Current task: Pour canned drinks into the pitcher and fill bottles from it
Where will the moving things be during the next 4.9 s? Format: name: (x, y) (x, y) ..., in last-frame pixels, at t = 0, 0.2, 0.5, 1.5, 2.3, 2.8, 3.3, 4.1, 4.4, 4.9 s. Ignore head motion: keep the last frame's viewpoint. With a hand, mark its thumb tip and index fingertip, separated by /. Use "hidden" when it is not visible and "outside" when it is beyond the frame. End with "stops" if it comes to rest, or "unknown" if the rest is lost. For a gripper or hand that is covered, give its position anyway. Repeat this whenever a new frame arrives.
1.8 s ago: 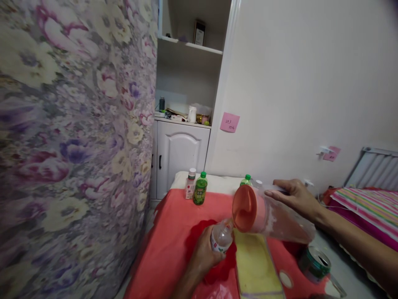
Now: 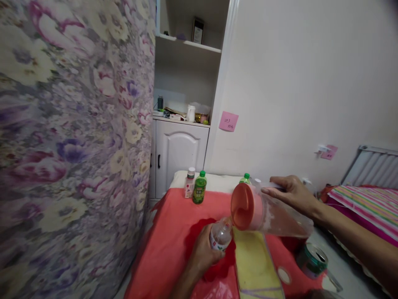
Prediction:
clear pitcher with orange lid: (270, 213) (270, 213) (270, 213) (257, 224) (260, 222) (264, 223) stops
clear bottle with white label: (220, 235) (220, 235) (221, 236) (217, 234) (215, 229) (216, 230) (217, 231) (218, 234) stops
white bottle cap: (284, 275) (284, 275) (284, 275) (284, 275) (284, 275) (284, 275) (285, 272) (246, 256) (233, 232) (233, 220)
right hand: (262, 189)/(281, 197) (262, 189)/(282, 196) (262, 189)/(282, 196) (270, 199)/(278, 212) (283, 217)/(283, 229) (289, 235)/(285, 228) (285, 278)/(282, 263) (247, 265)/(243, 248) (234, 239)/(231, 224) (233, 227)/(230, 213)

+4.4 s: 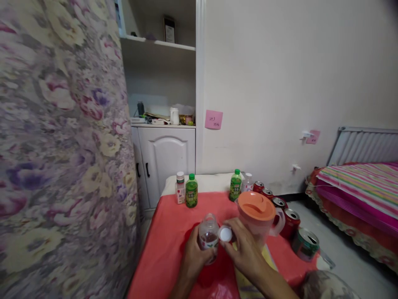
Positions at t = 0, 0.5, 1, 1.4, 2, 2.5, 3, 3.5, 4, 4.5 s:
white bottle cap: (225, 234) (224, 222) (218, 217) (214, 221) stops
right hand: (227, 241)/(222, 227) (224, 229)/(220, 215) (219, 227)/(213, 212) (218, 226)/(204, 220) (215, 226)/(201, 224) (205, 224)/(215, 219) (214, 228)/(214, 216) (213, 228)/(211, 213) (215, 227)/(212, 218) (213, 226)/(213, 220)

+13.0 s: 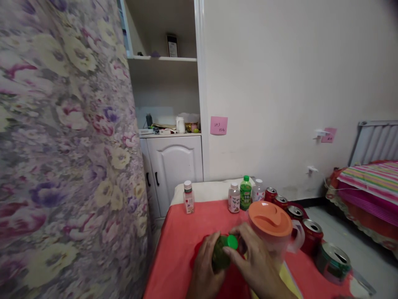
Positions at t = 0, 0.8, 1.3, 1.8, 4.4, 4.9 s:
clear pitcher with orange lid: (268, 232) (268, 232) (268, 232) (268, 232) (259, 236) (264, 230)
green bottle cap: (232, 242) (233, 243) (243, 254) (304, 273) (297, 283) (297, 283)
left hand: (222, 259)/(219, 235) (223, 261)/(221, 234) (223, 261)/(216, 232) (227, 253)/(215, 228) (227, 263)/(218, 228) (228, 271)/(222, 231)
right hand: (230, 249)/(228, 238) (232, 253)/(225, 235) (243, 265)/(238, 250) (304, 278)/(304, 277) (275, 206)/(283, 220) (266, 201)/(278, 212)

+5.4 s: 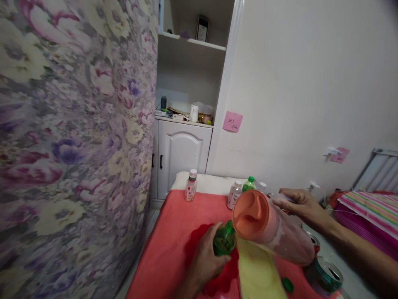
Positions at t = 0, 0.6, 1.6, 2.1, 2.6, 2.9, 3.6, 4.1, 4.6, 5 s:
clear pitcher with orange lid: (272, 227) (275, 223) (277, 221) (278, 221) (278, 221) (279, 220) (282, 219) stops
right hand: (274, 200)/(284, 211) (271, 198)/(282, 207) (266, 196)/(282, 202) (265, 196)/(282, 201) (265, 196)/(283, 201) (266, 196)/(284, 199) (268, 193)/(287, 199) (269, 193)/(287, 198) (270, 192)/(288, 197) (269, 190)/(290, 195)

